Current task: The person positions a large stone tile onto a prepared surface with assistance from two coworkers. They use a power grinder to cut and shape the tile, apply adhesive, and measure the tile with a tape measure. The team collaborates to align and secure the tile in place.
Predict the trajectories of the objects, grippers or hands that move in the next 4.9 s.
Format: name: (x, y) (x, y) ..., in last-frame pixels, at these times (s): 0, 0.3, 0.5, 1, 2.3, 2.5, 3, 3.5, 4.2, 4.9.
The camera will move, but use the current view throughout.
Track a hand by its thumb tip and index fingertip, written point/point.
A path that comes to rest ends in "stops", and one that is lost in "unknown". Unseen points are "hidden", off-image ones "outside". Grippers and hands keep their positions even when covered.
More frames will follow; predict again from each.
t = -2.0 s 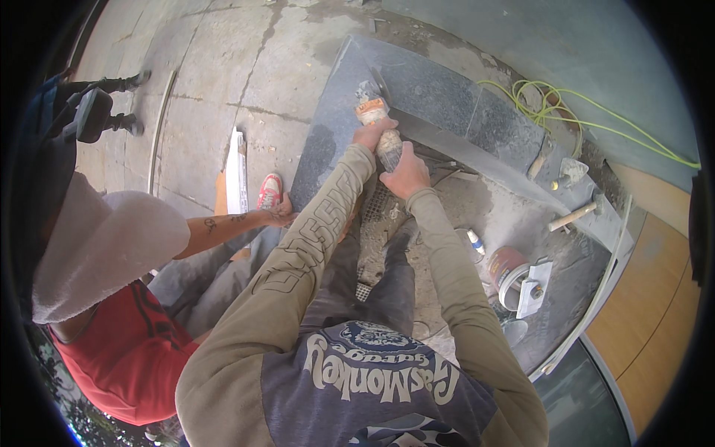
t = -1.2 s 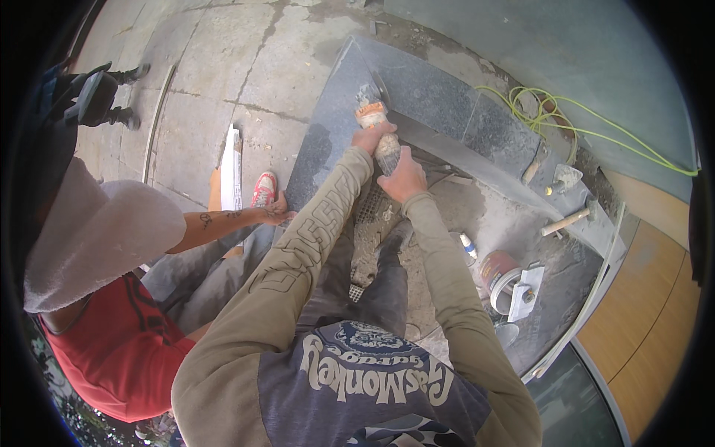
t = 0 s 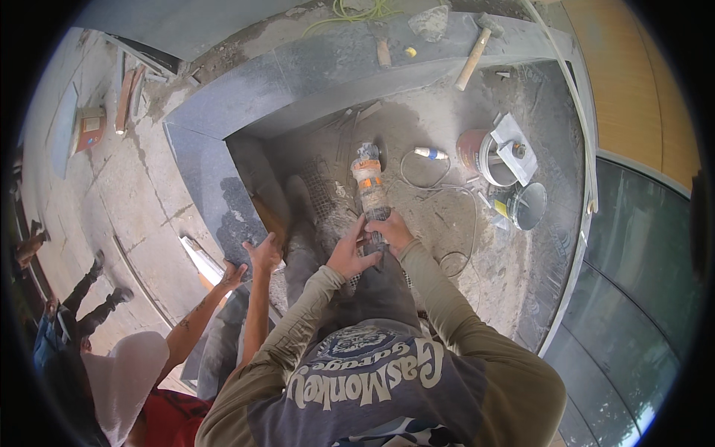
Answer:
orange angle grinder: (371, 184) (392, 185) (418, 177) (442, 146) (462, 111) stops
blue and white power plug: (423, 152) (423, 152) (423, 152) (423, 152) (422, 165) (428, 168) (416, 154) (414, 137) stops
left hand: (376, 252)/(363, 213) (388, 239)/(373, 210) (397, 223)/(382, 206) (400, 176)/(392, 176) (421, 170)/(415, 161) (427, 172)/(418, 168) (424, 161)/(412, 154) (379, 171)/(373, 169) (371, 206)/(365, 205) (370, 208)/(365, 206)
right hand: (369, 226)/(367, 218) (377, 216)/(375, 212) (394, 203)/(392, 201) (422, 166)/(429, 170) (449, 126)/(457, 131) (450, 123)/(459, 127) (444, 121)/(455, 126) (441, 117)/(456, 123) (444, 118)/(455, 119) (445, 121)/(457, 121)

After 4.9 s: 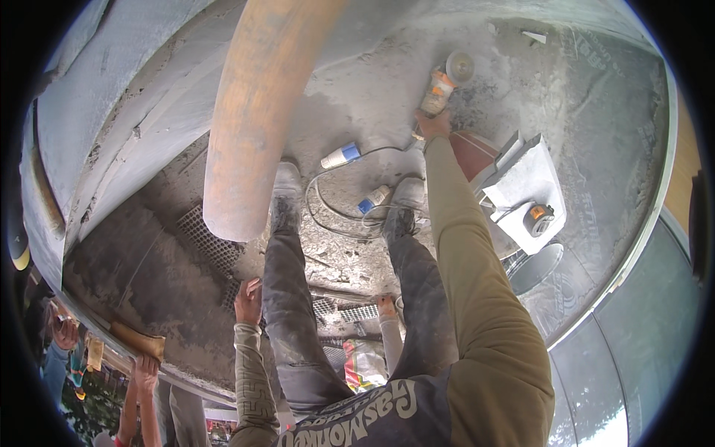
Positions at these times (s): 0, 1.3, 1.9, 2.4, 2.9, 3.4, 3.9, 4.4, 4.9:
orange angle grinder: (440, 92) (385, 111) stops
dark gray mitered stone tile: (95, 324) (111, 339) (96, 342) (77, 341) (73, 336) (70, 329) stops
left hand: (258, 286)/(256, 278) (184, 334)/(172, 319) (176, 327)/(166, 318) (182, 339)/(171, 325) (179, 333)/(167, 324) (178, 335)/(164, 327) (203, 330)/(191, 323) (207, 331)/(194, 327) (192, 332)/(182, 324)
right hand: (415, 113)/(440, 110) (85, 294)/(92, 272) (71, 270)/(78, 265) (72, 284)/(79, 277) (69, 278)/(82, 269) (77, 272)/(92, 267) (74, 276)/(91, 259) stops

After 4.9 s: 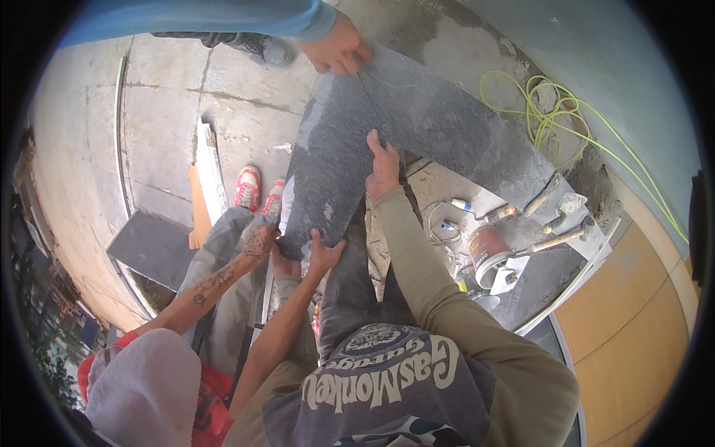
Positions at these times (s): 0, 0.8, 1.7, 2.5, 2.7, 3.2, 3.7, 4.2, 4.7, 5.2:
dark gray mitered stone tile: (332, 162) (330, 153) (334, 158) (338, 159) (336, 159) (339, 169) (340, 168) (343, 158) (330, 159) (312, 171)
left hand: (315, 236)/(333, 229) (296, 237)/(321, 236) (311, 245)/(329, 234) (317, 229)/(339, 225) (317, 232)/(340, 227) (316, 230)/(342, 227) (319, 231)/(343, 225) (314, 253)/(334, 233) (299, 239)/(327, 229) (290, 237)/(317, 225)
right hand: (376, 132)/(372, 132) (369, 131)/(367, 138) (368, 134)/(370, 131) (377, 132)/(377, 128) (379, 135)/(377, 131) (374, 132)/(377, 129) (376, 134)/(382, 131) (381, 169)/(387, 162) (439, 220)/(435, 214) (403, 213)/(399, 205)

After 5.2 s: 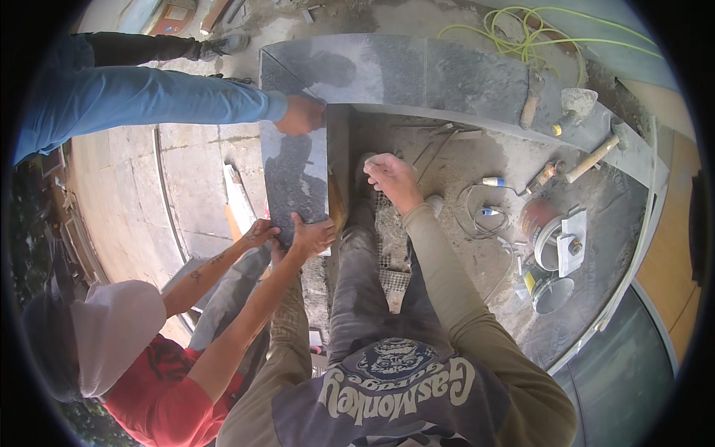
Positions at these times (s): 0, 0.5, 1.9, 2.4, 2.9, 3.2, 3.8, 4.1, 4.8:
left hand: (301, 242)/(319, 222) (293, 211)/(328, 217) (294, 230)/(317, 242) (382, 242)/(365, 244) (367, 205)/(360, 204) (391, 189)/(387, 185) (437, 270)/(432, 265) (433, 275)/(427, 271) (487, 242)/(480, 236)
right hand: (369, 166)/(368, 163) (328, 142)/(336, 135) (510, 262)/(509, 260) (440, 294)/(445, 281) (412, 321)/(416, 315) (409, 319)/(412, 314) (507, 347)/(505, 341) (525, 332)/(525, 325) (483, 343)/(482, 338)

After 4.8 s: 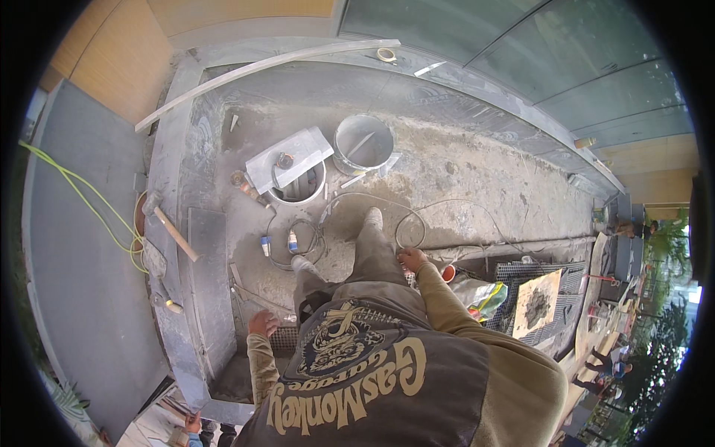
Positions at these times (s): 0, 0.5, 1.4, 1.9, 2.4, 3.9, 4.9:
roll of masking tape: (387, 54) (387, 54) (325, 181) (289, 274) (269, 315) (228, 353) (231, 346)
black pencil: hidden hidden (351, 102) (277, 314) hidden (199, 387) (200, 397)
left hand: (265, 309)/(269, 308) (314, 261)/(315, 262) (412, 287)/(411, 289) (287, 311)/(279, 306) (240, 351)/(251, 347) (220, 398)/(218, 392) (220, 400)/(217, 392)
right hand: (398, 256)/(396, 254) (403, 145)/(403, 141) (365, 112)/(366, 106) (294, 306)/(288, 297) (248, 344)/(247, 338) (210, 392)/(211, 392) (206, 397)/(211, 399)

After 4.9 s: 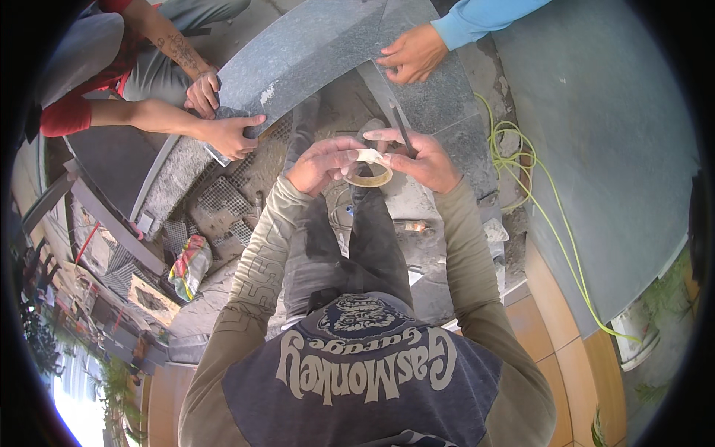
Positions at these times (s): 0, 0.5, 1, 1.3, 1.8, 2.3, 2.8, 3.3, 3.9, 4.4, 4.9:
roll of masking tape: (368, 169) (377, 126) (370, 124) (378, 93) (372, 115) (370, 110) (372, 114) (371, 117) (372, 115) (371, 101) (371, 98)
black pencil: (402, 130) (425, 83) (426, 20) (418, 3) outside (409, 1) (412, 2) hidden hidden outside outside
left hand: (351, 154)/(365, 155) (379, 144)/(370, 117) (370, 102)/(365, 102) (387, 96)/(376, 80) (374, 79)/(376, 88) (371, 76)/(373, 87) stops
right hand: (388, 158)/(374, 135) (395, 105)/(392, 108) (404, 36)/(411, 38) (403, 16)/(409, 15) (395, 0)/outside outside outside outside outside outside outside

